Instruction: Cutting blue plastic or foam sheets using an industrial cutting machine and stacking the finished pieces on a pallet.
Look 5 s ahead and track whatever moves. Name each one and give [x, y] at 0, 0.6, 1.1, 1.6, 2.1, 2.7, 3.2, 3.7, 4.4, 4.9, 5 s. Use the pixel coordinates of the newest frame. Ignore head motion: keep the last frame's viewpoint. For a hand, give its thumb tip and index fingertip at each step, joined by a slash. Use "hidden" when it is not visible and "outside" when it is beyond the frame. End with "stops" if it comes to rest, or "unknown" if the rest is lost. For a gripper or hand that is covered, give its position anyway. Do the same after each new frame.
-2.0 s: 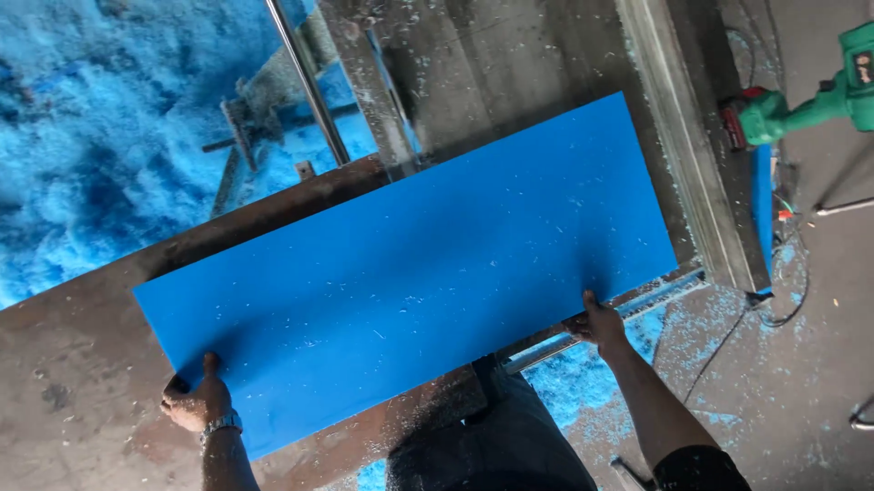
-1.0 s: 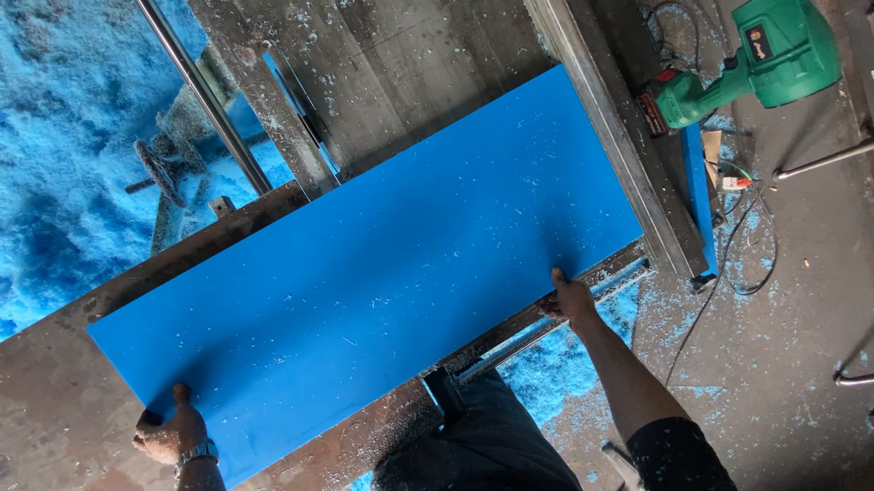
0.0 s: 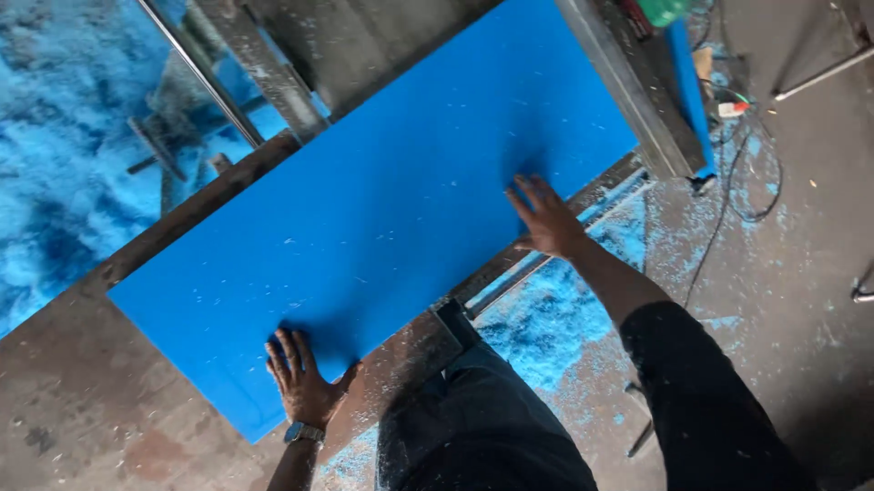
blue plastic sheet: [382, 205] [390, 192] [401, 192] [396, 192] [392, 194] [377, 211] [374, 203] [386, 176] [371, 163] [364, 163] [358, 169]
rusty metal sliding table: [96, 389] [96, 389] [96, 389] [96, 389] [96, 389] [100, 397] [113, 389] [65, 435] [38, 436] [52, 413] [56, 402]
left hand: [360, 368]/[296, 334] [360, 350]/[302, 311] [355, 353]/[305, 310] [353, 353]/[303, 309] [352, 349]/[302, 306] [346, 354]/[294, 314] [347, 347]/[290, 312] [346, 342]/[293, 299] [338, 331]/[281, 291] [335, 325]/[275, 283] [334, 329]/[273, 285]
right hand: [512, 250]/[506, 191] [506, 241]/[499, 183] [523, 224]/[523, 171] [524, 222]/[523, 169] [525, 220]/[522, 166] [511, 225]/[517, 169] [507, 218]/[512, 160] [516, 206]/[513, 149] [505, 188]/[502, 131] [500, 185]/[497, 125] [503, 185]/[496, 126]

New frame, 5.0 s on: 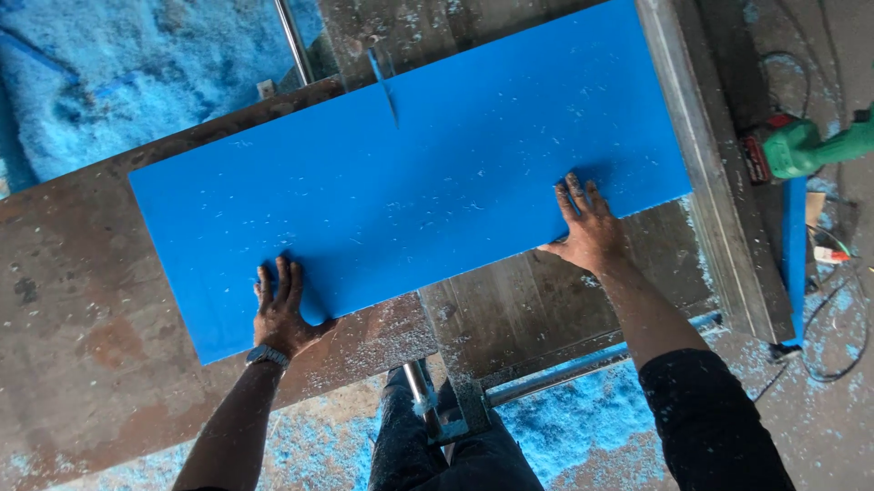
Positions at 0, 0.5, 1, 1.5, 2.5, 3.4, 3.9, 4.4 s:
blue plastic sheet: [414, 184] [390, 178] [416, 152] [411, 133] [271, 166] [215, 154] [248, 126] [234, 97]
blue plastic panel: hidden hidden hidden hidden [530, 84] outside stops
rusty metal sliding table: [82, 321] [131, 289] [88, 314] [76, 288] [84, 281] [66, 278] [35, 281] [73, 247]
left hand: [338, 323]/[298, 263] [326, 314]/[283, 258] [341, 302]/[295, 243] [329, 283]/[289, 223] [328, 264]/[277, 203] [280, 249]/[223, 191] [284, 207]/[255, 167] [289, 193]/[245, 138]
right hand: [545, 244]/[558, 188] [529, 235]/[551, 177] [548, 219]/[561, 158] [541, 198]/[555, 134] [530, 175]/[545, 109] [599, 123]/[607, 117] unknown

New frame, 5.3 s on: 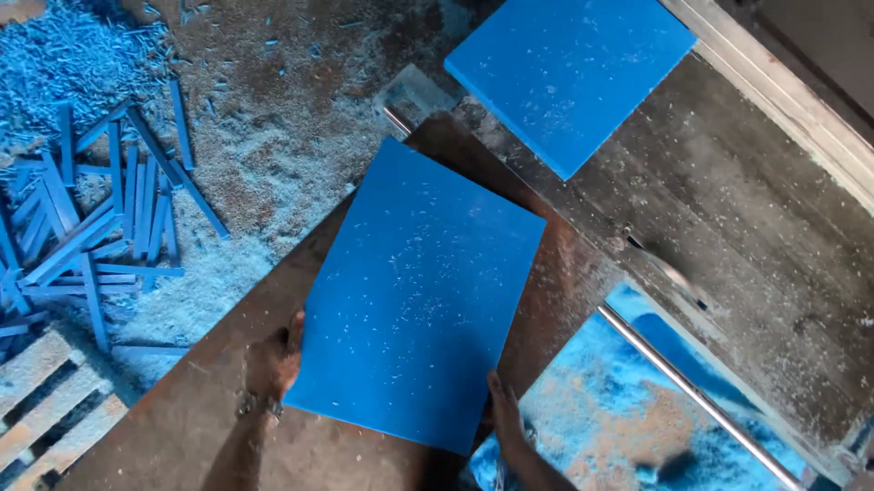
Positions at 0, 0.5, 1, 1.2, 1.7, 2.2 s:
blue plastic sheet: [412, 297] [416, 369] [531, 372] [690, 395] outside outside
left hand: [301, 320]/[293, 356] [317, 456]/[327, 474] [424, 465]/[417, 472] [587, 454]/[558, 474] [819, 442]/[773, 447] [771, 408]/[743, 404]
right hand: [494, 380]/[489, 377] [512, 376]/[526, 408] [668, 428]/[664, 458] [794, 487]/[754, 463] outside outside

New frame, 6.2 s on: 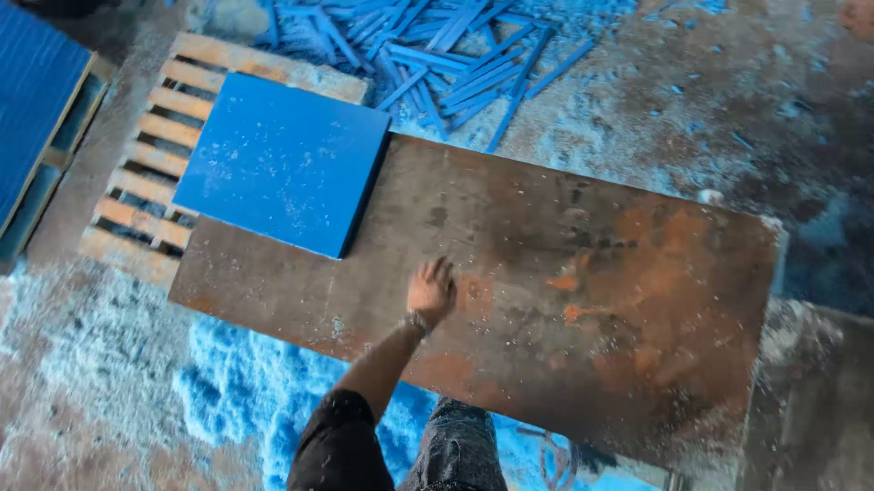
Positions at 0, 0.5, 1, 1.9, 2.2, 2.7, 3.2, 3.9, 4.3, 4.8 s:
left hand: [453, 284]/[452, 264] outside outside outside outside outside outside outside outside outside

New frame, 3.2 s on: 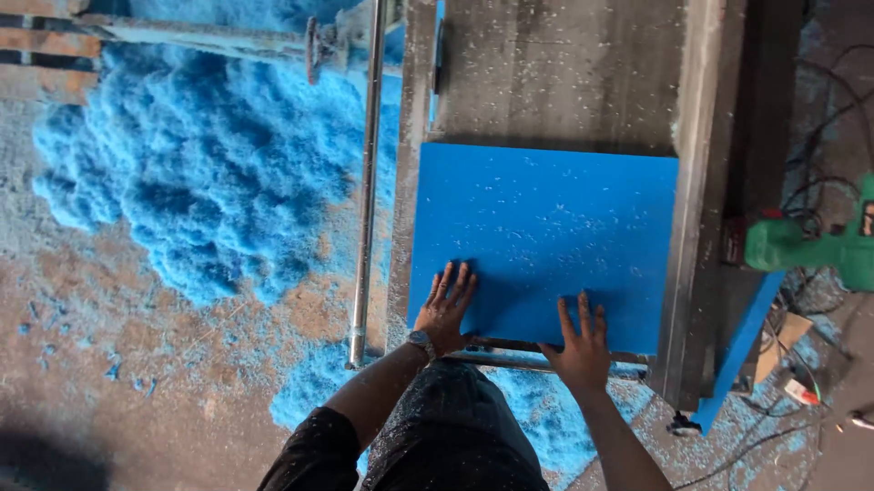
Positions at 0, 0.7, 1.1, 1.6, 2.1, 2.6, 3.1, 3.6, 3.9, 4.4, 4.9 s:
blue plastic sheet: [544, 245] [553, 237] [510, 226] [502, 223] [529, 222] [534, 217] [532, 213] [528, 205] [520, 199] [501, 179] [516, 161]
left hand: [475, 339]/[475, 275] [470, 331]/[479, 269] [488, 326]/[498, 265] [494, 324]/[496, 259] [503, 294]/[507, 249] [502, 287]/[507, 244] [502, 312]/[505, 242] [505, 305]/[502, 236] [506, 301]/[500, 230] [501, 287]/[493, 215] [509, 269]/[500, 193]
right hand: [539, 339]/[560, 300] [546, 333]/[566, 292] [532, 324]/[548, 279] [529, 321]/[545, 272] [535, 318]/[554, 271] [533, 312]/[555, 267] [533, 308]/[554, 262] [529, 302]/[552, 256] [529, 295]/[550, 248] [527, 279]/[545, 229] [529, 261]/[550, 211]

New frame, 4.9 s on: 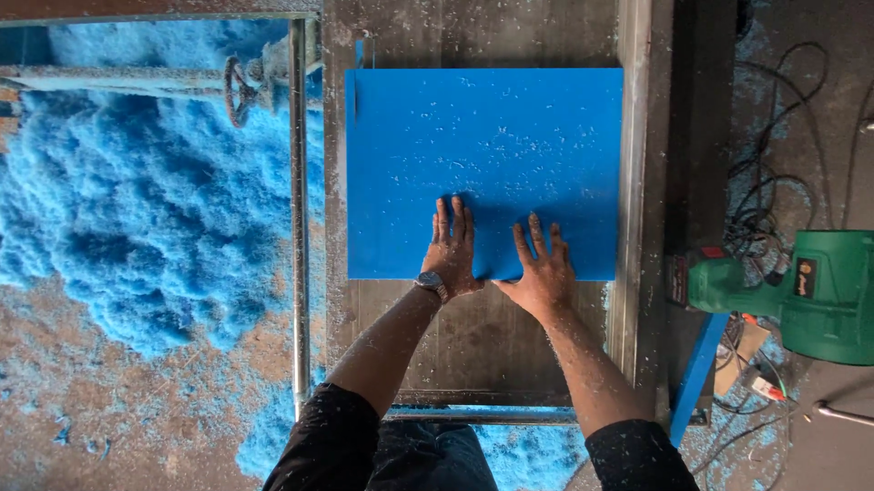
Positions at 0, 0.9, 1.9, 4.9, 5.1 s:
blue plastic sheet: [483, 173] [484, 99] [479, 47] outside outside
thin blue plastic strip: hidden hidden [350, 67] outside outside
left hand: [478, 286]/[465, 209] [479, 235]/[461, 157] [484, 202]/[467, 118] [144, 394]/[151, 371] [114, 346]/[124, 324]
right hand: [498, 278]/[515, 227] [498, 228]/[513, 170] [500, 194]/[519, 133] [328, 415]/[343, 413] [278, 397]/[291, 396]

